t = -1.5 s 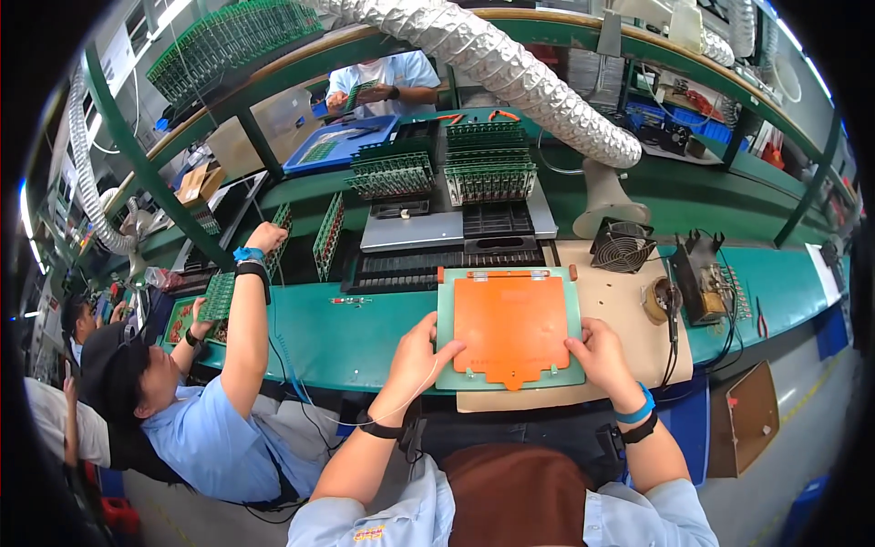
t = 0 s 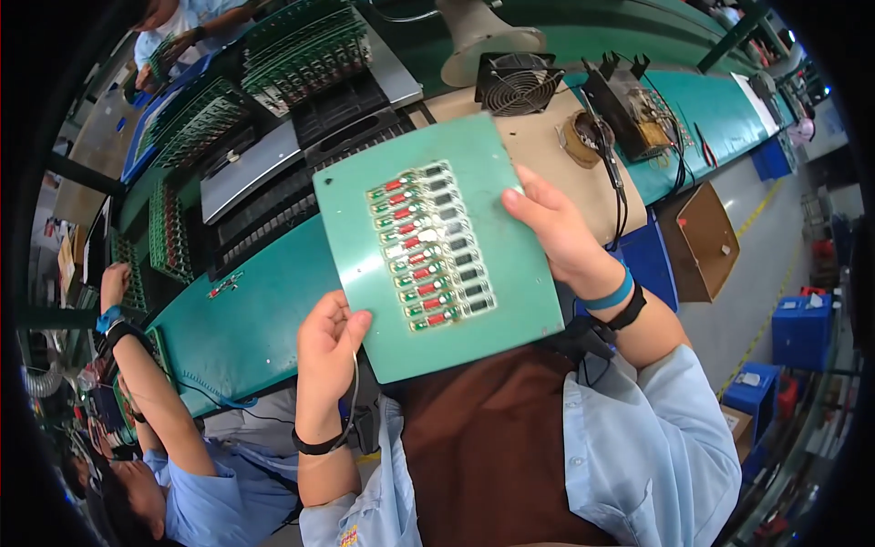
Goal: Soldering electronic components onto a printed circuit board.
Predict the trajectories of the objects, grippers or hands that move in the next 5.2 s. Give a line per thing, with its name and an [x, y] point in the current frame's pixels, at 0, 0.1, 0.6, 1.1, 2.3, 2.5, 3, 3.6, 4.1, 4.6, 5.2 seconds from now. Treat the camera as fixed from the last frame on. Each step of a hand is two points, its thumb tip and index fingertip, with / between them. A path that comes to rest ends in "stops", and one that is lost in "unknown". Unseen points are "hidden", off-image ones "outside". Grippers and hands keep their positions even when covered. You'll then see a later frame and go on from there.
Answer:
green fixture with circuit boards and orange back: [437, 249] [429, 244] [418, 235] [413, 233] stops
thin silver solder wire: [355, 376] [355, 368] [373, 363] [364, 363] [374, 362] [403, 349] [401, 341] [373, 345] [411, 349] [379, 329] [321, 306]
left hand: [372, 313]/[371, 297] [366, 308]/[365, 295] [371, 312]/[368, 293] [367, 307]/[360, 292] [431, 316]/[425, 238] [456, 328]/[449, 238] [447, 318]/[432, 280] [420, 330]/[402, 320] [444, 332]/[433, 317] [401, 320]/[383, 316] [313, 304]/[307, 300]
right hand: [501, 197]/[475, 175] [491, 186]/[471, 157] [459, 188]/[450, 156] [456, 186]/[449, 150] [439, 327]/[438, 313] [433, 340]/[434, 327] [469, 316]/[471, 308] [472, 310]/[478, 302] [479, 302]/[485, 296] [487, 290]/[495, 288] [641, 182]/[610, 156]

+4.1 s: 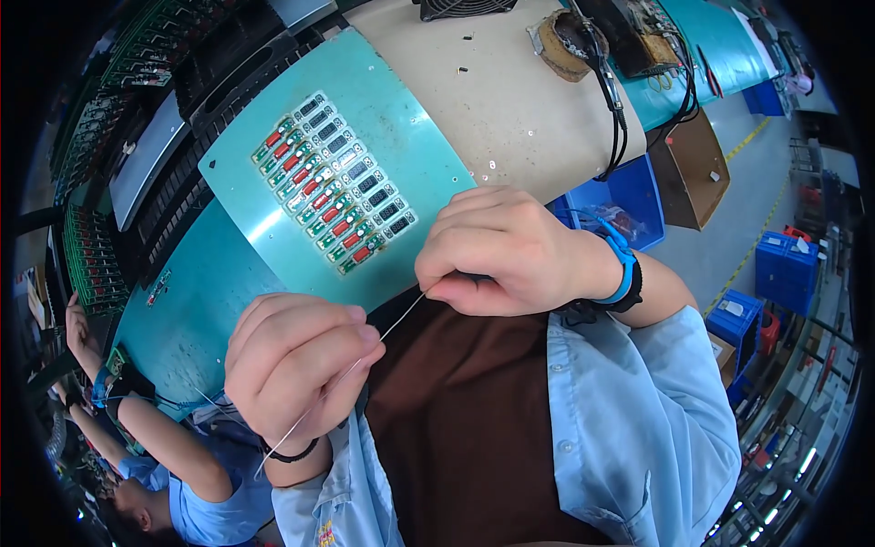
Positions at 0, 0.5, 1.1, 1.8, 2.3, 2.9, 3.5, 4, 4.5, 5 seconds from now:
thin silver solder wire: [344, 373] [297, 363] [235, 326] [197, 324] [150, 301] [162, 202] [187, 187] [193, 181] [196, 180] [200, 179]
black-handled soldering iron: [603, 71] [603, 71] [603, 71] [643, 129] [618, 83] [384, 157] [352, 172] [349, 169] [346, 166] [343, 165]
left hand: [384, 342]/[363, 334] [321, 345]/[297, 344] [224, 327]/[217, 324] [191, 326]/[188, 322] [164, 283]/[155, 279] [182, 183]/[174, 175] [199, 175]/[194, 165] [205, 176]/[198, 162] stops
right hand: [430, 285]/[436, 282] [441, 264]/[451, 264] [646, 108]/[605, 71] [643, 139]/[644, 111] [698, 142]/[654, 85] [406, 232]/[412, 149] [373, 245]/[369, 177] unknown

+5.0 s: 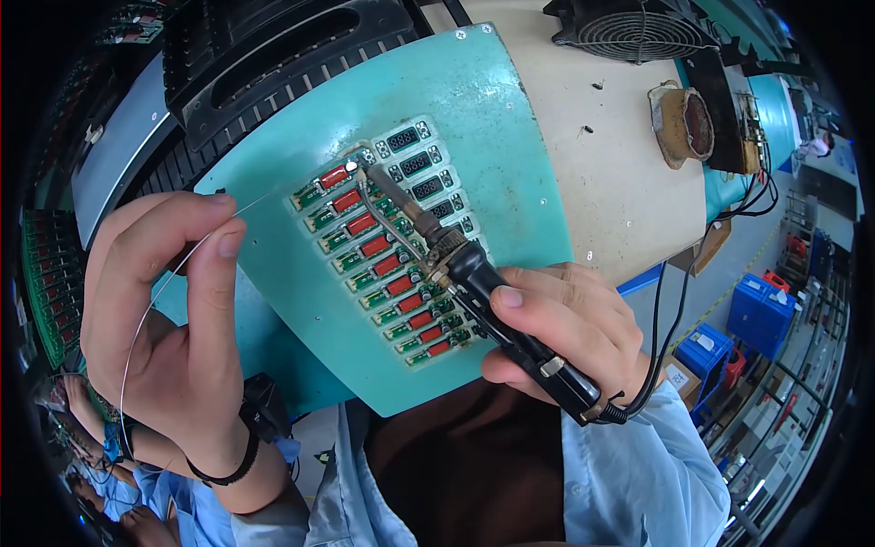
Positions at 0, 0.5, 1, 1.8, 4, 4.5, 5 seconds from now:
thin silver solder wire: [205, 238] [200, 257] [225, 267] hidden [250, 287] [268, 286] hidden
black-handled soldering iron: [477, 276] [503, 284] [495, 300] [488, 299] [522, 332] [510, 334] [510, 330]
left hand: [222, 230]/[210, 207] [217, 247]/[203, 226] [238, 255]/[234, 234] unknown
right hand: [478, 368]/[493, 293] [499, 391]/[529, 308] [498, 389]/[518, 318] [491, 385]/[505, 311] [517, 398]/[537, 349] [510, 393]/[526, 350] [512, 408]/[528, 349]

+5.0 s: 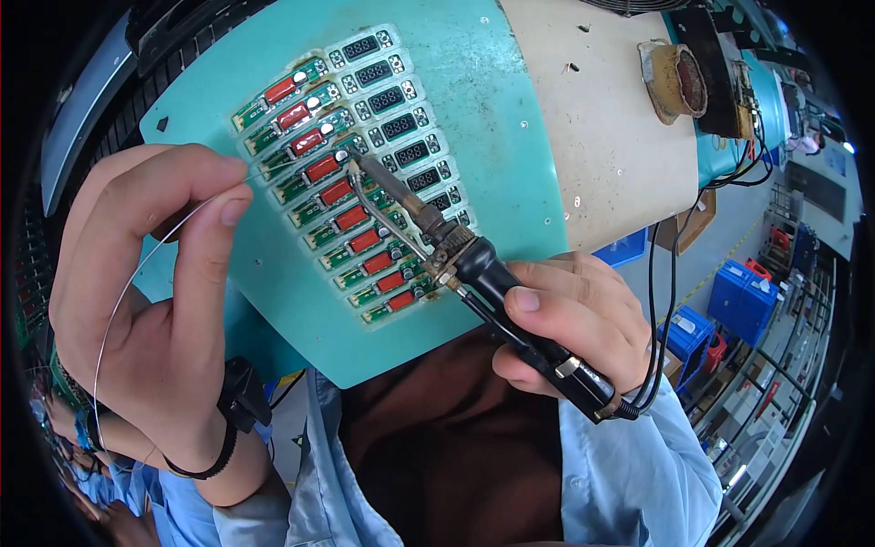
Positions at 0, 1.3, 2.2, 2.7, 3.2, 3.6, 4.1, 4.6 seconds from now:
thin silver solder wire: hidden [216, 236] [213, 241] [225, 256] [238, 256] [250, 255] [244, 252] [249, 282]
black-handled soldering iron: [484, 273] [488, 294] [485, 296] [508, 313] [497, 311] [496, 313] [494, 314] [519, 328]
right hand: [490, 379]/[508, 299] [493, 371]/[512, 315] [492, 379]/[513, 322] [511, 391]/[536, 335] [501, 382]/[520, 333] [499, 385]/[518, 336] [498, 385]/[517, 336] [520, 404]/[548, 348]

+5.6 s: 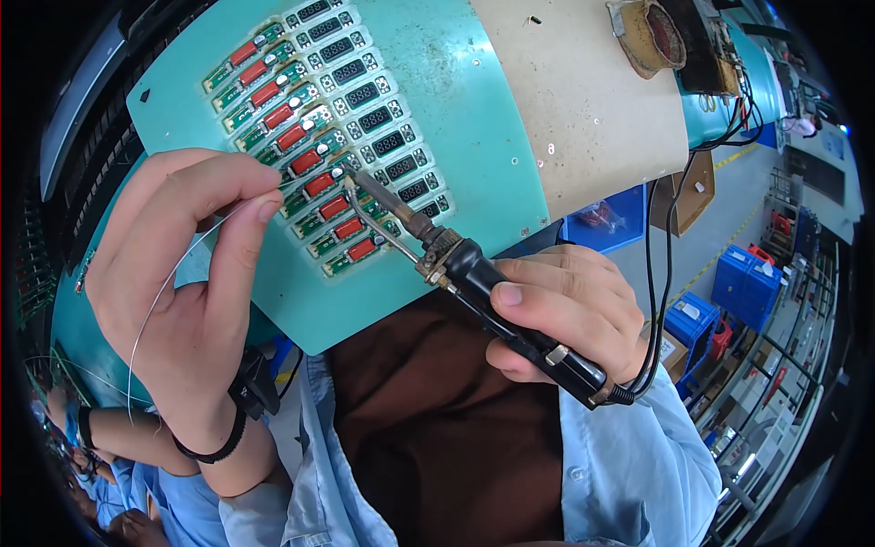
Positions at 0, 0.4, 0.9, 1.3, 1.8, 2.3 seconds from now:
thin silver solder wire: [235, 209] [216, 244] [195, 291] [247, 333] [470, 240] [416, 308]
black-handled soldering iron: [470, 272] [490, 277] [679, 175] [700, 136] [608, 158] [579, 186]
right hand: [481, 348]/[491, 292] [497, 374]/[521, 297] [671, 208]/[693, 169] [690, 163]/[708, 144] [580, 212]/[618, 198] [556, 242]/[581, 230]

